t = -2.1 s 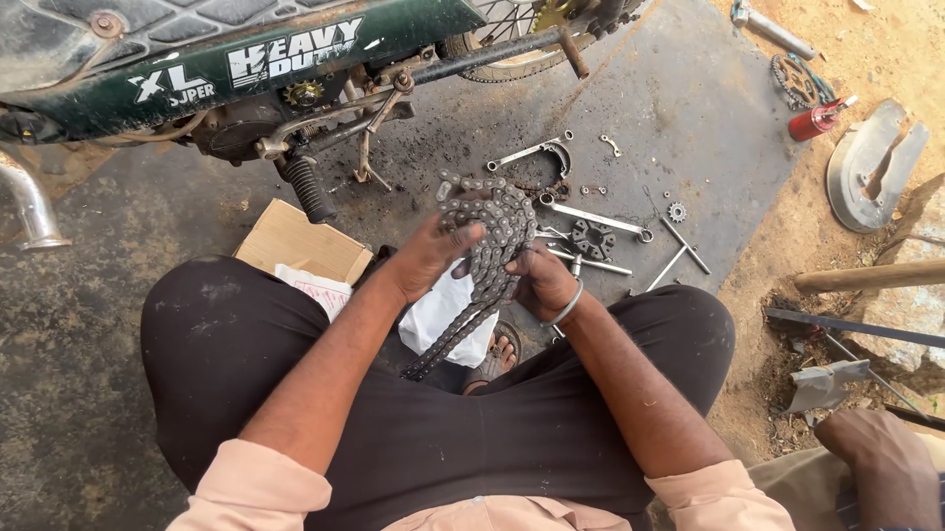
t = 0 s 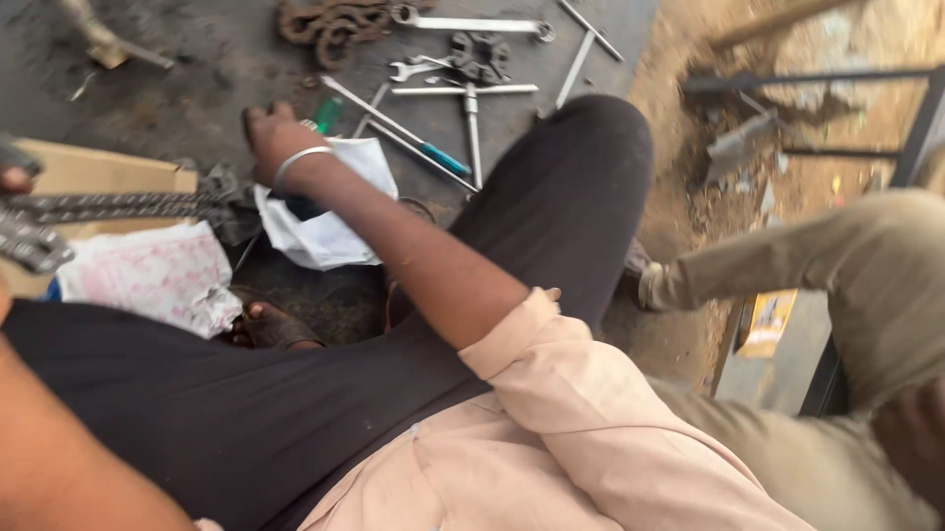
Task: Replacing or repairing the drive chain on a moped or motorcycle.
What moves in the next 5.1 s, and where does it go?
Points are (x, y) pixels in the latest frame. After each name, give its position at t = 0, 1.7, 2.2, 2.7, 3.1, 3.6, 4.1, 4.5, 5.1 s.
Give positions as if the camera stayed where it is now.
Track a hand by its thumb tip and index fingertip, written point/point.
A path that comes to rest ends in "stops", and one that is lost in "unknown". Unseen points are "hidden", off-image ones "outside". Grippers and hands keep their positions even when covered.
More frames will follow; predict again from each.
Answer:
plain white plastic bag: (328, 209) (328, 209) (328, 209) (328, 209) (328, 209) (328, 209) (320, 230) (222, 198) (243, 268)
flat cardboard box: (103, 184) (103, 184) (109, 282) outside outside stops
red-printed white wrapper: (151, 276) (14, 388) outside outside outside stops
dark cloth rag: (229, 204) (229, 204) (223, 255) (216, 315) (209, 370) (151, 411) (96, 417) stops
right hand: (260, 167)/(258, 123) (81, 391)/(86, 370) (145, 295)/(152, 248) (58, 427)/(56, 370) (228, 320)/(222, 301) (242, 330)/(217, 305) (303, 165)/(305, 145) (242, 110)/(247, 95) (359, 251)/(371, 255)

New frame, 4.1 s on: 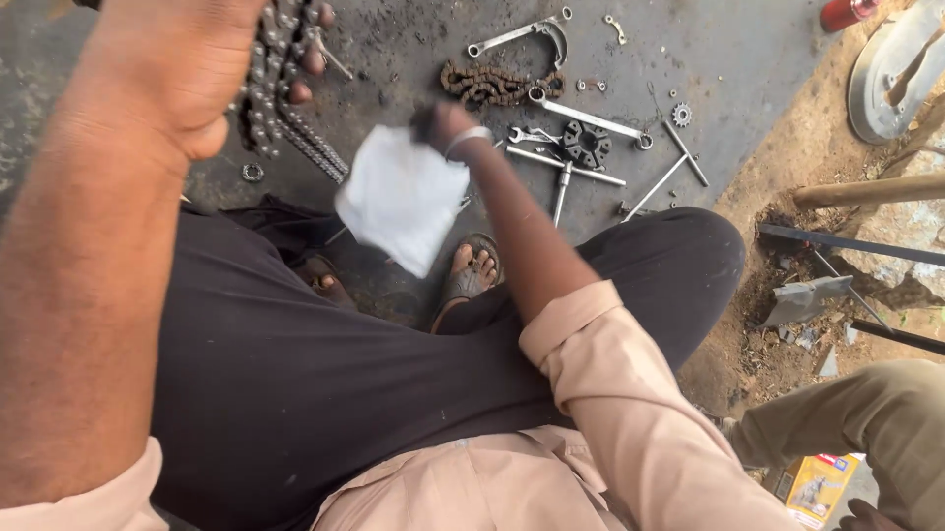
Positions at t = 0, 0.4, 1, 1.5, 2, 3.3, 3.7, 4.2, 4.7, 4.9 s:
new drive chain: (278, 81) (240, 86) (270, 97) (312, 79) (308, 108) (402, 164) (383, 158) (381, 158) stops
plain white plastic bag: (402, 196) (361, 126) (374, 172) stops
pink-handled pliers: hidden (421, 206) (421, 206) (430, 206) (528, 56) (598, 67) (566, 70) (570, 63) (548, 82) (564, 86)
left hand: outside outside outside/(301, 6) (276, 17)/outside (225, 36)/(330, 17) (402, 139)/(419, 128) (389, 108)/(398, 127) (386, 105)/(395, 97) (378, 97)/(402, 116) (376, 101)/(393, 112)
right hand: (417, 135)/(423, 121) (400, 71)/(406, 64) (421, 230)/(429, 238) (435, 205)/(446, 219) (544, 86)/(531, 76) (456, 130)/(452, 109) (445, 137)/(446, 119) (432, 146)/(419, 114) (425, 169)/(410, 129) (430, 166)/(417, 139)

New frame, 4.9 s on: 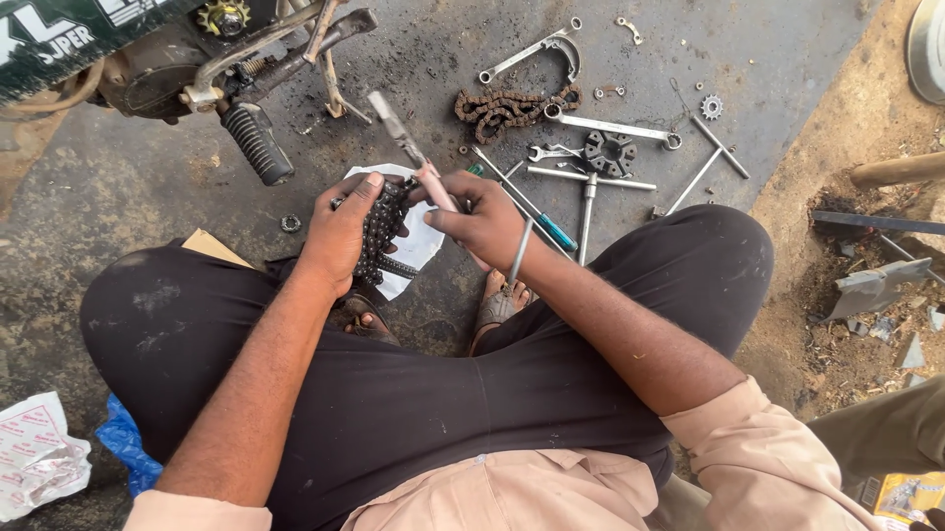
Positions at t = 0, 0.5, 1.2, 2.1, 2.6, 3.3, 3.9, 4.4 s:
new drive chain: (382, 229) (333, 185) (336, 193) (333, 186) (332, 186) (339, 188) (341, 186) (345, 209)
pink-handled pliers: (422, 168) (434, 221) (417, 243) (419, 243) (419, 243) (421, 248) (422, 247) (428, 230)
left hand: (372, 175)/(392, 181) (313, 149)/(331, 132) (319, 165)/(342, 155) (326, 175)/(341, 158) (327, 175)/(342, 158) (342, 182)/(353, 167) (352, 186)/(361, 171) (320, 150)/(368, 168)
right hand: (427, 224)/(415, 202) (463, 251)/(432, 250) (490, 252)/(426, 276) (481, 272)/(432, 277) (478, 270)/(434, 278) (465, 280)/(449, 278) (461, 288)/(447, 280) (457, 274)/(441, 260)

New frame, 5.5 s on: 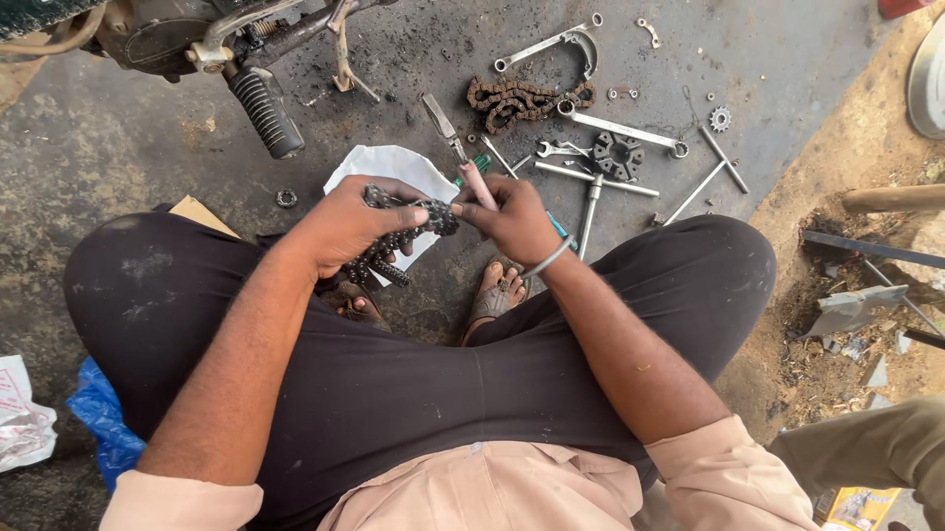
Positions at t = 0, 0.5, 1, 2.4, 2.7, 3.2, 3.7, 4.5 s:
new drive chain: (399, 229) (373, 198) (334, 206) (335, 199) (333, 209) (320, 207) (325, 193) (347, 187)
pink-handled pliers: (465, 165) (462, 151) (461, 194) (453, 191) (451, 206) (456, 219) (462, 213) (441, 230)
master link spring clip: hidden (444, 186) (399, 206) stops
left hand: (424, 219)/(427, 209) (386, 204)/(384, 192) (343, 160)/(339, 162) (345, 171)/(346, 154) (336, 168)/(342, 151) (326, 169)/(335, 149) (338, 163)/(340, 142) (364, 185)/(365, 161)
right hand: (454, 213)/(460, 206) (454, 197)/(450, 190) (464, 220)/(460, 209) (472, 223)/(466, 191) (467, 229)/(466, 217) (457, 229)/(462, 218) (488, 248)/(456, 231) (471, 260)/(444, 256)

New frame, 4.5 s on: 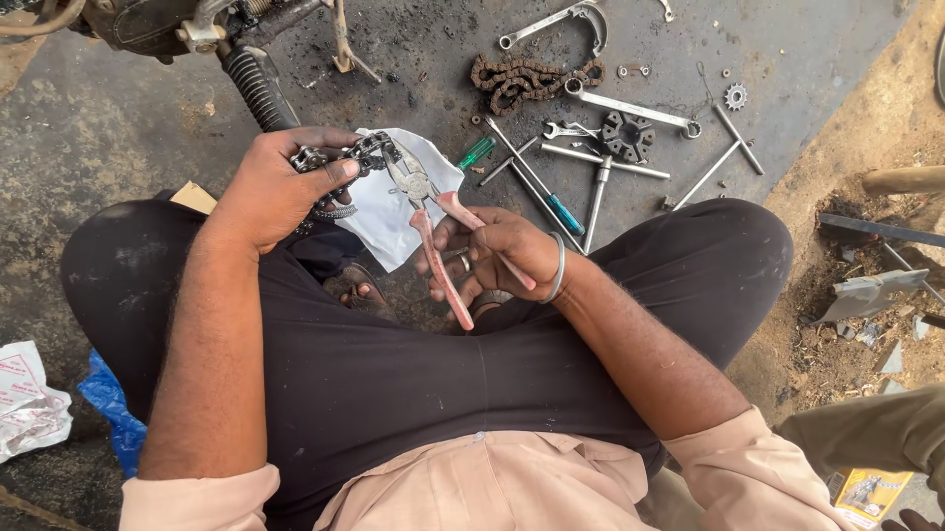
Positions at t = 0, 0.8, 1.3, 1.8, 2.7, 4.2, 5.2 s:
new drive chain: (340, 170) (340, 165) (346, 161) (314, 145) (346, 153) (443, 226) (424, 209)
pink-handled pliers: (436, 214) (432, 216) (447, 211) (446, 227) (431, 232) (448, 236) (448, 236)
master link side plate: hidden hidden hidden (411, 177) (391, 170) stops
left hand: (356, 167)/(358, 143) (353, 167)/(353, 139) (355, 176)/(355, 148) (330, 157)/(330, 127) (359, 166)/(360, 140) (437, 229)/(456, 202) (430, 209)/(452, 186)
right hand: (467, 244)/(439, 240) (465, 241)/(437, 245) (487, 234)/(465, 229) (459, 242)/(446, 240) (468, 256)/(461, 244) (503, 205)/(485, 204) (483, 209)/(474, 183)

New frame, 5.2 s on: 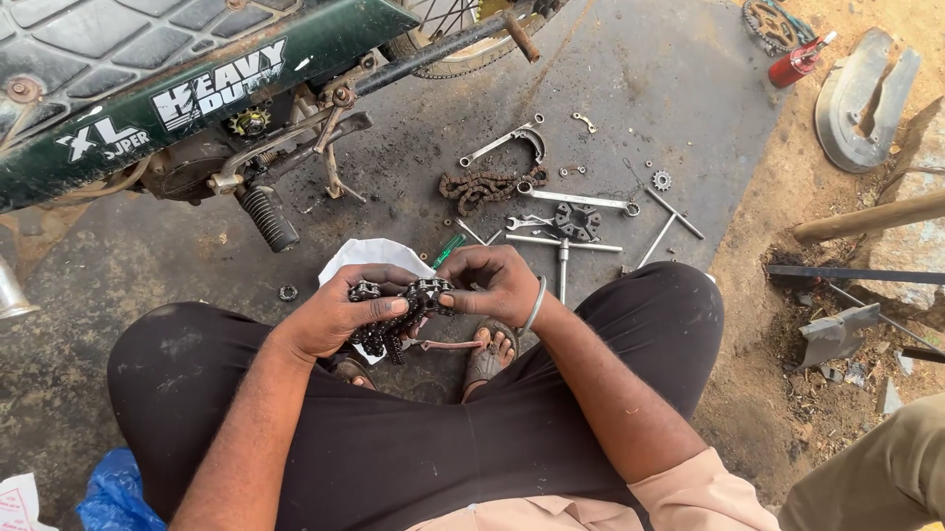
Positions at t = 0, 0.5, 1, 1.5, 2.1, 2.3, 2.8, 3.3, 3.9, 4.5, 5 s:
new drive chain: (399, 310) (406, 330) (365, 307) (314, 285) (290, 283) (283, 266) (281, 264) (281, 268) (296, 268) (328, 257) (408, 196)
plain white plastic bag: (372, 273) (372, 273) (372, 273) (372, 273) (372, 273) (372, 273) (359, 268) (349, 225) stops
two-pin master link: hidden hidden (431, 285) (399, 289) (376, 285) (376, 285) (376, 285) (376, 285) (376, 285) hidden hidden
left hand: (402, 308)/(420, 289) (407, 334)/(420, 319) (377, 311)/(386, 290) (325, 259)/(322, 244) (297, 252)/(292, 239) (300, 256)/(293, 241) (299, 259)/(296, 248) (299, 266)/(295, 252) (318, 277)/(302, 251) (335, 267)/(326, 237) (337, 263)/(331, 234)
right hand: (446, 303)/(438, 284) (455, 310)/(444, 313) (437, 282)/(438, 287) (411, 291)/(414, 276) (399, 244)/(401, 240) (408, 263)/(410, 250) (398, 247)/(403, 242) (393, 206)/(397, 204) (372, 214)/(371, 200) (372, 234)/(365, 214) unknown

